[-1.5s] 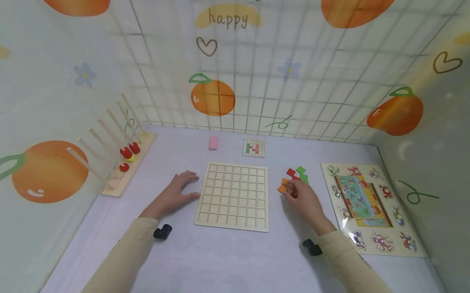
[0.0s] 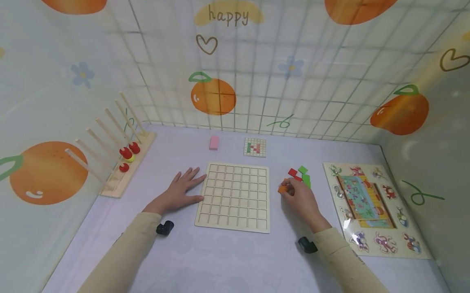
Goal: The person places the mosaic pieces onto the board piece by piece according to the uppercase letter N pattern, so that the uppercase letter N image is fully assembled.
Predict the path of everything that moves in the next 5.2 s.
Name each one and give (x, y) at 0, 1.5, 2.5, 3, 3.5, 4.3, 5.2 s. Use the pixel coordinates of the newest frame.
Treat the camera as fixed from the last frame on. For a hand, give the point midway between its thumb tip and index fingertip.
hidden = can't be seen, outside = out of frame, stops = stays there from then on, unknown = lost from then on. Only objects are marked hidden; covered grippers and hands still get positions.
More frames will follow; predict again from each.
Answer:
orange square mosaic tile: (282, 189) (276, 188) (258, 185) (248, 185) (243, 185) stops
right hand: (281, 189) (274, 185) (257, 182) (248, 182) (243, 183) stops

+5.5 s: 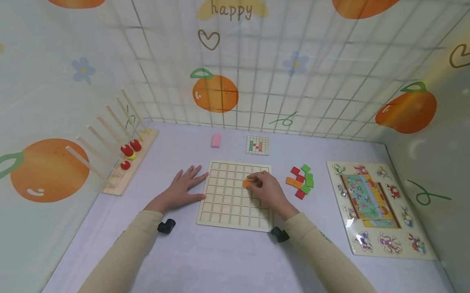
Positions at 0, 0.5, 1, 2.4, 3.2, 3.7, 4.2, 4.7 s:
orange square mosaic tile: (290, 181) (290, 181) hidden (283, 183) (279, 187) stops
right hand: (246, 183) (254, 185) (270, 184) (281, 183) (277, 187) stops

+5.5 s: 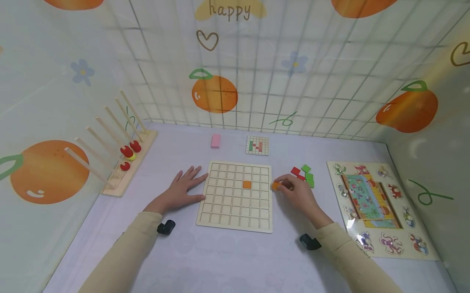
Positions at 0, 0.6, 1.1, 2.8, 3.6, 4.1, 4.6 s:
orange square mosaic tile: (275, 186) (263, 187) (251, 190) (246, 192) stops
right hand: (275, 184) (262, 186) (250, 190) (244, 196) (245, 194) (247, 194) (261, 191)

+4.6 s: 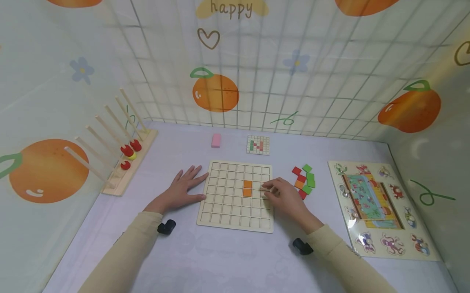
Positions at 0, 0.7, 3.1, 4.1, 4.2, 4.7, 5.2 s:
orange square mosaic tile: (299, 185) hidden (284, 186) (282, 187) (282, 187) (276, 188) (261, 195)
right hand: (262, 191) (289, 185) (282, 186) (281, 187) (281, 186) (275, 187) (260, 193)

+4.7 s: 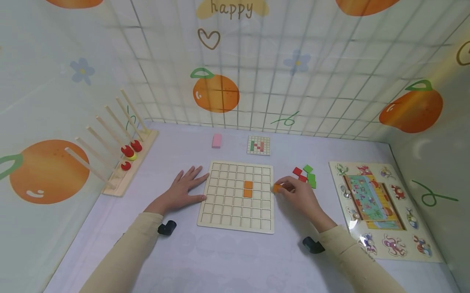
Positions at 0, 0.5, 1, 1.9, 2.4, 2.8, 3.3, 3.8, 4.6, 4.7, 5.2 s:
orange square mosaic tile: (277, 189) (261, 195) (251, 198) (246, 201) stops
right hand: (275, 187) (260, 194) (251, 198) (245, 202) (245, 204) (245, 204) (245, 205) (246, 204) (266, 201) (270, 200) (292, 198)

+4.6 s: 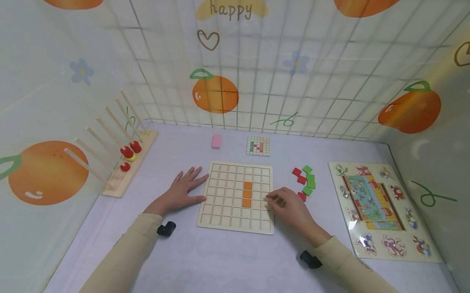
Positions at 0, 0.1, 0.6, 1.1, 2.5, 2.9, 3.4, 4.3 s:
red square mosaic tile: (303, 196) (303, 196) (303, 196) (301, 197) (282, 195) (282, 196) (281, 195) (258, 200)
right hand: (265, 201) (269, 201) (292, 198) (300, 197) (282, 196) (282, 196) (280, 195) (256, 201)

